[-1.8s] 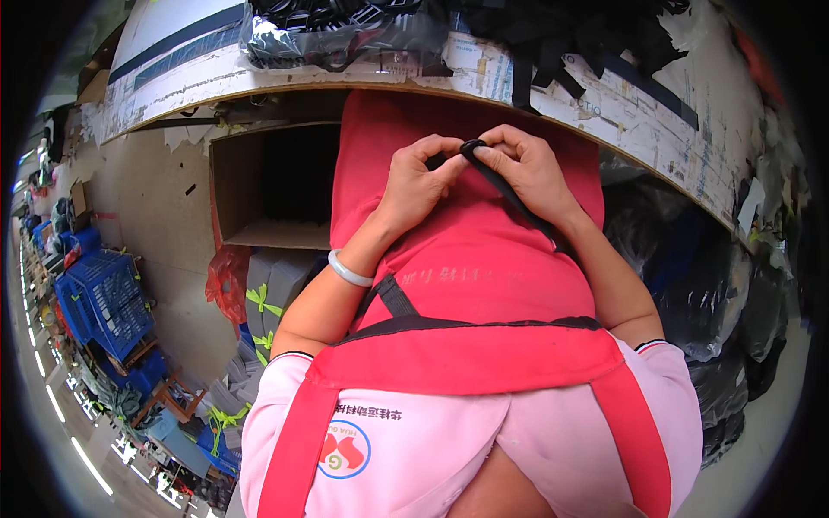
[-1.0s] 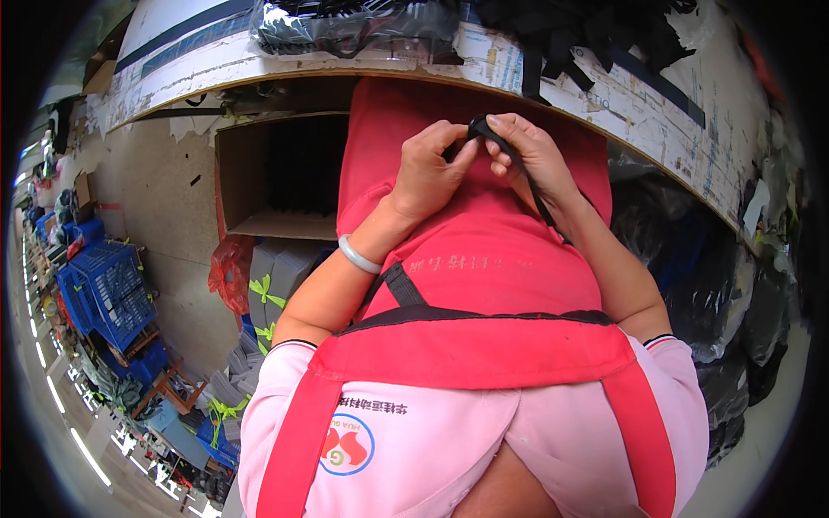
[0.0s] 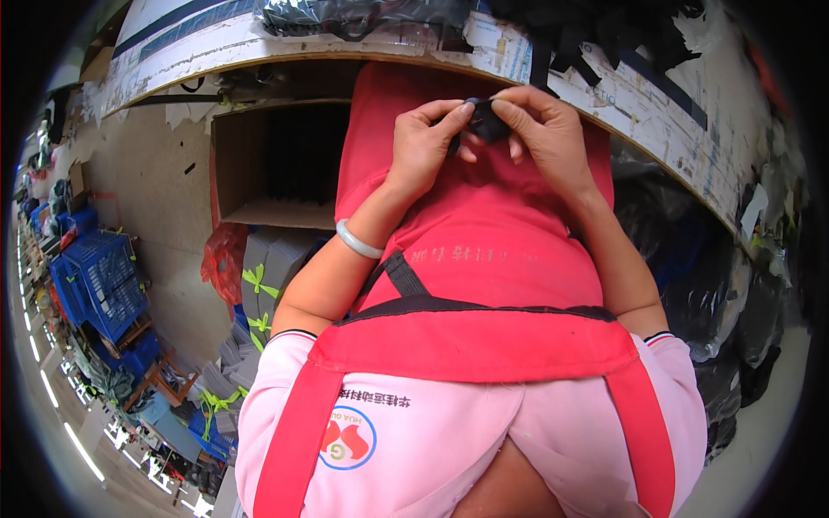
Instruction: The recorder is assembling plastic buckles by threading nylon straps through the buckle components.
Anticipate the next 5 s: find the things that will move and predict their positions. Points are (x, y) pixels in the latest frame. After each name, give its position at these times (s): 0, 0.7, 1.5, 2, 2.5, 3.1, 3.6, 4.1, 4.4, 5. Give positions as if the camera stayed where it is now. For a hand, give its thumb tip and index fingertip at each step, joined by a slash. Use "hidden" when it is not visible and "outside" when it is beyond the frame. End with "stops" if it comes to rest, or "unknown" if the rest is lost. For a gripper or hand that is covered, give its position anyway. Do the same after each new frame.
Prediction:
black nylon strap: (490, 123) (477, 128) (487, 126) (346, 102) hidden hidden hidden hidden hidden hidden
black plastic buckle: (470, 106) (483, 121) (489, 158) (330, 124) hidden hidden hidden hidden hidden hidden
black nylon strap: hidden hidden hidden hidden hidden (543, 64) (509, 91) (511, 137) (544, 129) (488, 135)
black plastic buckle: hidden hidden hidden (456, 160) (474, 129) (451, 126) (467, 124) (471, 125) (515, 191) (487, 119)
left hand: (469, 107)/(479, 110) (470, 130)/(476, 116) (475, 162)/(488, 152) (462, 144)/(474, 131) (465, 130)/(480, 117) (450, 122)/(445, 122) (464, 129)/(467, 123) (463, 124)/(471, 122) (514, 198)/(518, 191) (484, 128)/(488, 129)
right hand: (503, 109)/(496, 105) (499, 112)/(493, 107) (502, 109)/(497, 111) (419, 71)/(407, 48) (474, 136)/(471, 137) (564, 120)/(575, 92) (514, 142)/(505, 137) (540, 108)/(524, 109) (588, 88)/(571, 79) (502, 132)/(496, 130)

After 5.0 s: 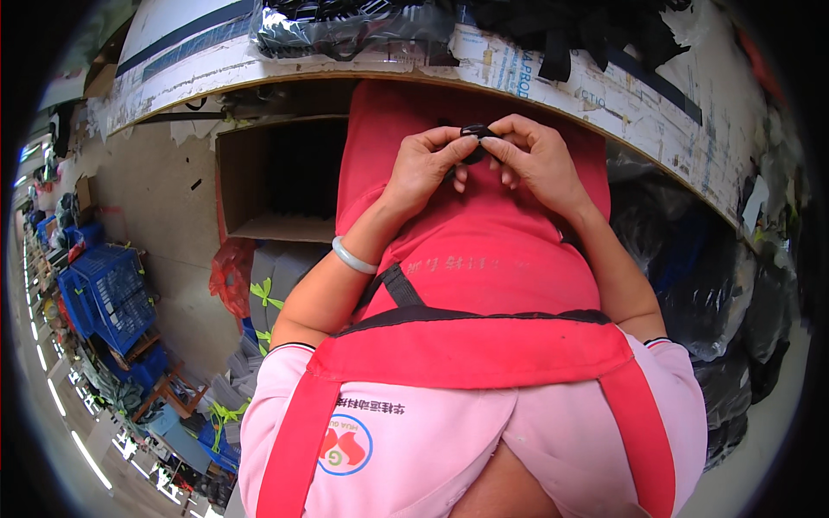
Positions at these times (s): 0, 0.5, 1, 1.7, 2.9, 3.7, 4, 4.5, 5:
black nylon strap: (477, 146) (483, 151) (470, 135) (463, 156) (459, 150) (472, 97) hidden hidden hidden
black plastic buckle: (475, 131) (464, 132) (473, 129) (462, 131) (463, 163) (464, 134) hidden hidden hidden
black nylon strap: hidden hidden hidden hidden hidden hidden hidden (477, 114) (470, 131)
black plastic buckle: hidden hidden hidden hidden hidden (439, 176) (440, 178) (435, 160) (447, 143)
left hand: (472, 140)/(477, 141) (469, 145)/(475, 143) (462, 149)/(470, 134) (451, 130)/(464, 136) (452, 159)/(466, 151) (463, 173)/(470, 169) (442, 141)/(460, 156) (434, 150)/(448, 124) (452, 144)/(459, 130)
right hand: (489, 143)/(484, 142) (490, 133)/(486, 144) (497, 117)/(483, 119) (473, 143)/(470, 134) (476, 139)/(472, 141) (483, 75)/(482, 71) (462, 131)/(444, 116) (486, 136)/(481, 131) (464, 145)/(459, 141)

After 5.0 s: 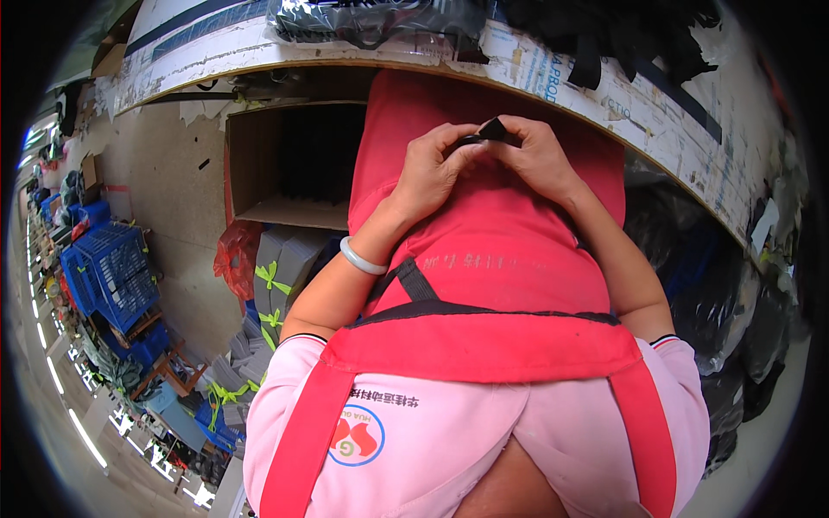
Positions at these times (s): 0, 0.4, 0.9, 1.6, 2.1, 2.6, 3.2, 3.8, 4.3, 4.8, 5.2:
black nylon strap: (494, 129) (484, 114) (489, 111) (501, 133) (491, 160) (482, 119) (492, 134) (489, 122) (486, 137) (484, 136) (479, 136)
black plastic buckle: (469, 140) (458, 110) (476, 119) (484, 111) (490, 117) (481, 128) (480, 115) (496, 121) (488, 162) stops
left hand: (475, 142)/(482, 128) (450, 110)/(460, 120) (471, 117)/(482, 132) (481, 131)/(486, 114) (476, 135)/(481, 118) (470, 122)/(476, 116) (474, 123)/(474, 113) (480, 137)/(484, 124) (480, 152)/(484, 140) (482, 155)/(477, 131) (484, 150)/(474, 105)
right hand: (487, 144)/(481, 139) (497, 131)/(491, 130) (501, 117)/(496, 115) (507, 112)/(500, 123) (510, 108)/(501, 118) (495, 118)/(490, 114) (500, 126)/(503, 135) (510, 107)/(499, 105) (492, 141)/(491, 135) (493, 133)/(495, 131) (488, 133)/(482, 127)

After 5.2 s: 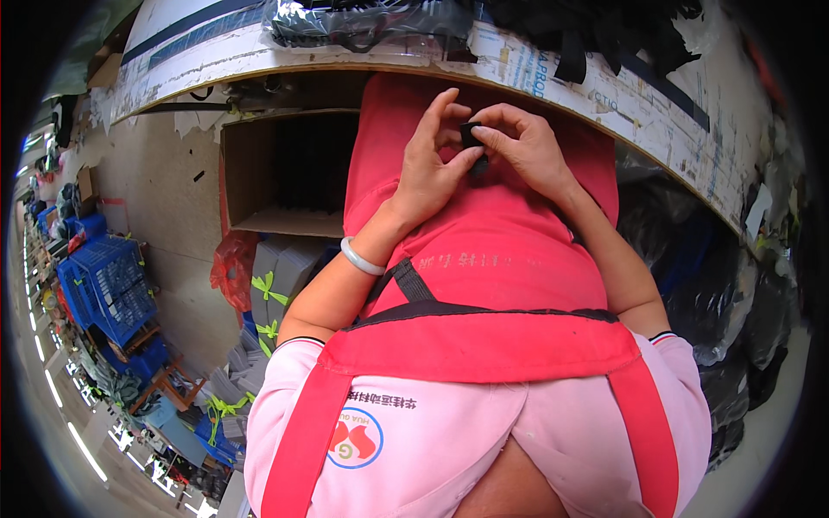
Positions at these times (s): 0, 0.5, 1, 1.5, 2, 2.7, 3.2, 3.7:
black nylon strap: (470, 135) (473, 137) (324, 149) hidden hidden hidden hidden hidden
black plastic buckle: (478, 163) (478, 167) (314, 156) hidden hidden hidden hidden hidden
handful of black plastic buckles: hidden hidden hidden hidden outside (395, 15) (456, 83) (477, 108)
left hand: (476, 148)/(464, 104) (477, 146)/(478, 148) (328, 158)/(314, 139) (369, 23)/(365, 1) outside outside (444, 28)/(477, 82) (490, 77)/(502, 119)
right hand: (479, 131)/(473, 126) (484, 131)/(481, 119) (454, 101)/(446, 62) (607, 508)/outside unknown

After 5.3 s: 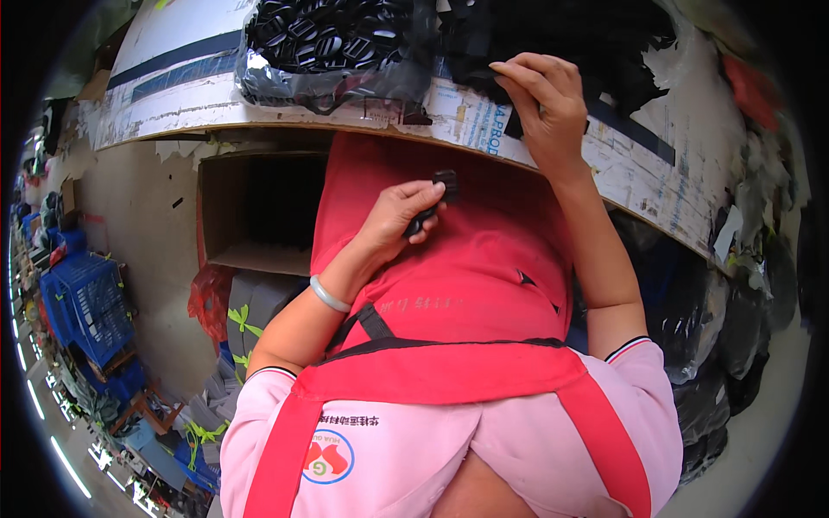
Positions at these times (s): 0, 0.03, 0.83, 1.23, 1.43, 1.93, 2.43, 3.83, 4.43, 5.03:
handful of black plastic buckles: (420, 219) (416, 218) (404, 180) (413, 192) (401, 191) (402, 197) (405, 191) (398, 205) (396, 209) (399, 220)
black nylon strap: hidden hidden (484, 206) (471, 196) (467, 201) (464, 155) (441, 192) (436, 220) (436, 211) (438, 226)
black plastic buckle: (446, 183) (441, 180) (438, 157) (443, 161) (439, 167) (433, 163) (441, 168) (439, 194) (440, 187) (442, 210)
left hand: (438, 190)/(444, 202) (434, 185)/(439, 197) (433, 171)/(430, 160) (433, 180)/(432, 166) (432, 187)/(432, 170) (425, 164)/(428, 159) (433, 179)/(434, 167) (431, 208)/(434, 197) (427, 205)/(430, 195) (430, 218)/(436, 209)
right hand: (504, 83)/(501, 68) (500, 86)/(499, 71) (462, 165)/(460, 182) (464, 155)/(454, 161) (458, 160)/(444, 164) (476, 166)/(473, 163) (453, 173)/(450, 177) (449, 192)/(451, 198) (451, 185)/(448, 176) (445, 197)/(447, 203)

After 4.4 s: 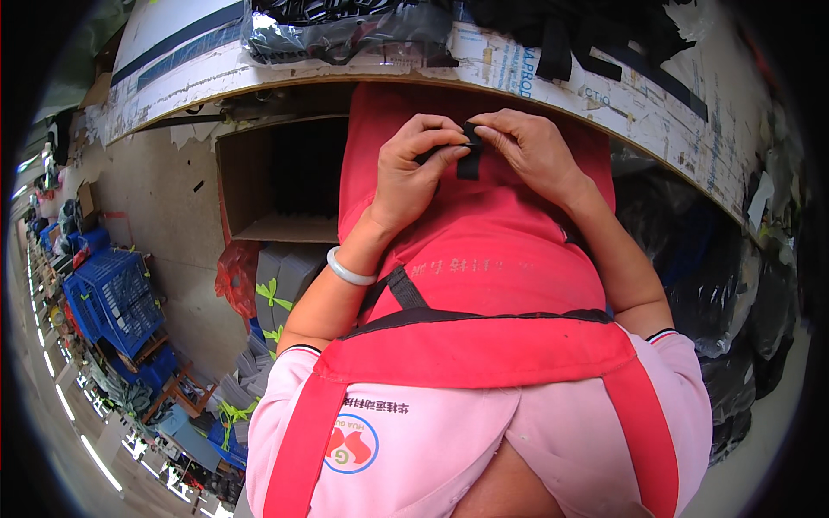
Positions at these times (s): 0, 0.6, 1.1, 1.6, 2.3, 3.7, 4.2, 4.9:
handful of black plastic buckles: (426, 157) (430, 168) (415, 189) (435, 171) (448, 174) (432, 135) stops
black nylon strap: (469, 158) (472, 174) (455, 121) hidden hidden hidden hidden hidden
black plastic buckle: (471, 132) (476, 157) (442, 147) hidden hidden hidden hidden hidden
black plastic buckle: hidden hidden hidden hidden (472, 155) (465, 113) stops
left hand: (460, 152)/(462, 140) (464, 165)/(469, 154) (435, 149)/(440, 145) (432, 134)/(454, 132) (464, 147)/(467, 142) (463, 127)/(459, 123) (458, 127)/(452, 121) (458, 131)/(455, 128)
right hand: (484, 130)/(479, 122) (478, 143)/(480, 151) (466, 94)/(463, 95) (438, 140)/(429, 120) (471, 153)/(466, 141) (491, 133)/(496, 155) (489, 118)/(481, 128) (483, 130)/(490, 145)

